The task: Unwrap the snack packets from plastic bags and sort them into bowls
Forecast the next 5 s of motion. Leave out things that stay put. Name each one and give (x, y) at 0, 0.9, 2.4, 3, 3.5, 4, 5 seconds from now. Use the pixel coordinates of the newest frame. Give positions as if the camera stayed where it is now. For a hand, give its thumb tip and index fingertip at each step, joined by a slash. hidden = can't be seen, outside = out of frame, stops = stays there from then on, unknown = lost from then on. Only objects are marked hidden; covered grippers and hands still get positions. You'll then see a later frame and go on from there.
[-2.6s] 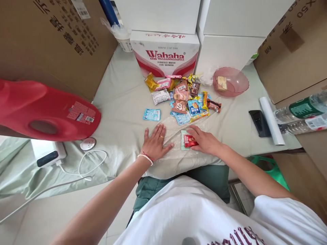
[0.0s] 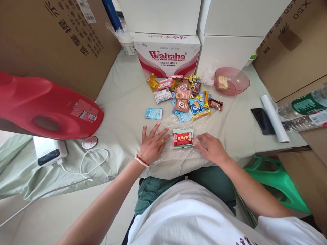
red and mint-green snack packet: (183, 138) (183, 138) (179, 139) (183, 137) (177, 133) (175, 134) (233, 84)
clear plastic sheet: (183, 141) (179, 133) (180, 139) (188, 139) (178, 133) (175, 134) (233, 84)
left hand: (164, 141)/(171, 135) (154, 126)/(150, 123) (170, 135)/(167, 135) (187, 150)/(188, 135) (181, 147)/(184, 137) (152, 157)/(155, 151) unknown
right hand: (194, 143)/(195, 138) (198, 126)/(196, 126) (181, 145)/(173, 142) (201, 144)/(197, 146) (182, 129)/(181, 129) (172, 139)/(174, 132) (220, 57)/(221, 64)

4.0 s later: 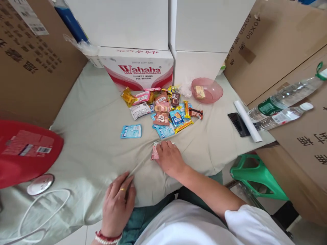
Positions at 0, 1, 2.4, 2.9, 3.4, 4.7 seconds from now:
red and mint-green snack packet: (159, 151) (211, 95) stops
clear plastic sheet: (159, 151) (211, 95) stops
clear plastic sheet: hidden hidden (140, 169) (137, 175) (124, 168) (156, 165)
crumpled wad of plastic sheets: (184, 90) (186, 87) (184, 128) (182, 97) (177, 88) (184, 90)
right hand: (155, 159)/(157, 150) (194, 71)/(197, 77) (186, 133)/(186, 131) (183, 97)/(185, 95) (177, 94)/(180, 86) (170, 143)/(173, 138)

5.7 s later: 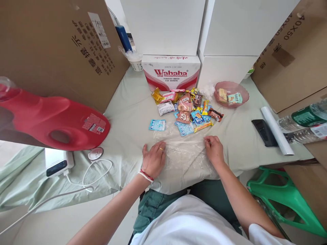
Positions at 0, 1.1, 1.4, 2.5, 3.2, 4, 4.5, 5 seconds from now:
brown snack packet: (184, 117) (184, 117) (184, 117) (191, 153) (186, 155) (186, 155) (188, 154) (188, 152)
left hand: (164, 151)/(168, 144) (171, 146)/(173, 138) (175, 154)/(174, 139) (178, 167)/(174, 142) (169, 158)/(170, 143) (163, 170)/(167, 172) (164, 170)/(167, 170) (162, 158)/(165, 159)
right hand: (207, 141)/(204, 140) (173, 185)/(167, 170) (179, 191)/(172, 176) (188, 157)/(186, 143) (190, 161)/(184, 150) (198, 167)/(196, 159) (192, 161)/(188, 149) (208, 160)/(206, 161)

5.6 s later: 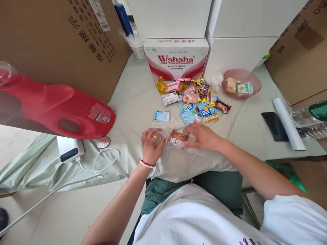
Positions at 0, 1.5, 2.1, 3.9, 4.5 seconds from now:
brown snack packet: (178, 139) (178, 140) (180, 138) (239, 82) (244, 84)
clear plastic sheet: (179, 141) (178, 139) (181, 138) (239, 82) (244, 84)
left hand: (164, 137)/(163, 139) (166, 126)/(163, 129) (181, 144)/(186, 138) (160, 157)/(165, 152) (156, 159)/(160, 156)
right hand: (183, 143)/(185, 135) (178, 133)/(175, 131) (187, 150)/(182, 143) (235, 71)/(238, 74) (218, 79)/(221, 83)

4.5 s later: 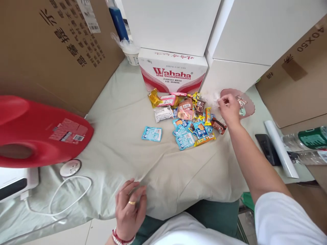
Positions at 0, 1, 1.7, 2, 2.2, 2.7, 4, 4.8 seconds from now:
white snack packet: (163, 114) (163, 114) (163, 114) (163, 114) (163, 114) (163, 114) (189, 131) (192, 162)
clear plastic sheet: (214, 100) (205, 193) (183, 171) (194, 174) (192, 173) (190, 176) stops
left hand: (142, 192)/(147, 188) (202, 183)/(192, 172) (150, 169)/(145, 165) (176, 169)/(181, 161) (174, 158)/(175, 144) (171, 158)/(173, 142) (172, 174)/(169, 150) (169, 167)/(172, 152)
right hand: (217, 98)/(219, 102) (223, 181)/(212, 166) (211, 154)/(210, 158) (204, 150)/(205, 146) (215, 152)/(220, 144) (204, 214)/(197, 196) (185, 141)/(185, 125) (192, 170)/(188, 155)

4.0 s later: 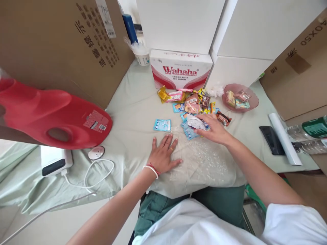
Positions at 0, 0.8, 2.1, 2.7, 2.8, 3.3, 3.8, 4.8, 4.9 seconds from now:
white snack packet: (197, 122) (199, 152) (198, 154) (197, 153) (194, 150) (196, 150) (196, 151) (195, 149) (197, 147)
clear plastic sheet: (199, 160) (199, 160) (195, 153) (196, 153) (194, 151) (196, 149) (199, 148) stops
left hand: (181, 162)/(178, 142) (178, 156)/(180, 144) (176, 164)/(176, 162) (179, 148)/(177, 139) (173, 142)/(169, 133) (190, 156)/(198, 149) (189, 155)/(196, 149) (197, 151)/(198, 146) (199, 156)/(202, 150)
right hand: (193, 131)/(193, 118) (199, 160)/(195, 145) (213, 164)/(208, 162) (207, 147)/(206, 147) (206, 145)/(206, 147) (205, 139)/(206, 142) (199, 134)/(196, 134) (194, 162)/(188, 161) (199, 165)/(192, 163)

